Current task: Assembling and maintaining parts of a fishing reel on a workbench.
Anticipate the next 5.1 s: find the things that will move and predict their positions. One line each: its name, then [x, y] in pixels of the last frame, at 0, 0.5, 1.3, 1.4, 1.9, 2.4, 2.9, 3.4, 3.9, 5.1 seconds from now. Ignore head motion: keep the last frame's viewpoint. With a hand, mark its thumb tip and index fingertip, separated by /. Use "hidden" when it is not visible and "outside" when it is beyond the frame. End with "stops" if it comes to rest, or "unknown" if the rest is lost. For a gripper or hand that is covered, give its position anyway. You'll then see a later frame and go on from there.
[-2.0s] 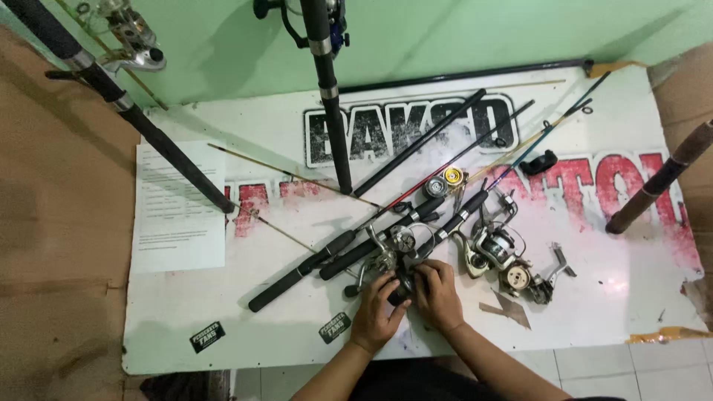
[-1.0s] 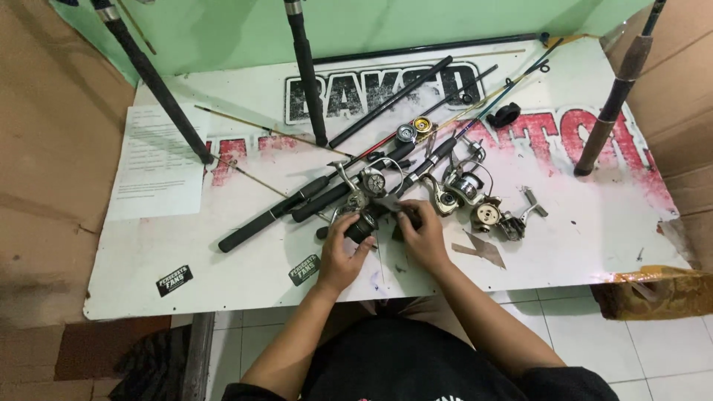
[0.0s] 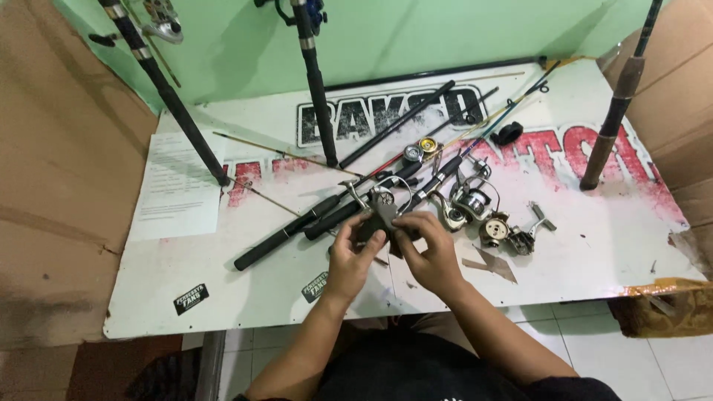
left hand: [383, 236]/[371, 215] [385, 230]/[372, 210] [380, 228]/[370, 210] [381, 226]/[371, 208] [380, 225]/[370, 208] [381, 227]/[372, 209] [383, 227]/[375, 210] [381, 224]/[377, 210] [379, 221]/[376, 208] [385, 230]/[377, 214]

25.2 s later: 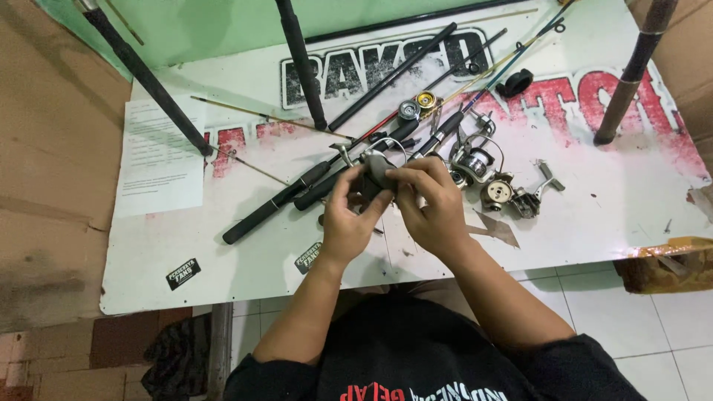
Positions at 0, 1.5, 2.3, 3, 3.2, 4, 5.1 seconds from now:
black reel spool: [369, 184] [391, 217] [413, 192] [409, 194] [409, 192] [427, 187] [427, 187]
dark gray sandpaper piece: [381, 170] [406, 225] stops
silver reel body with crank: [350, 163] [350, 163] [350, 163] [350, 163] [350, 163] [376, 190] [357, 198]
left hand: [392, 195]/[371, 167] [375, 224]/[374, 210] [339, 206]/[334, 190] [346, 193]/[348, 191] [336, 190]/[339, 189] [365, 195]/[367, 189] [344, 199]/[352, 188]
right hand: [404, 180]/[387, 173] [386, 242]/[390, 205] [405, 208]/[415, 183] [408, 212]/[412, 191] [413, 214]/[413, 197] [382, 204]/[381, 171] [361, 206]/[370, 178]

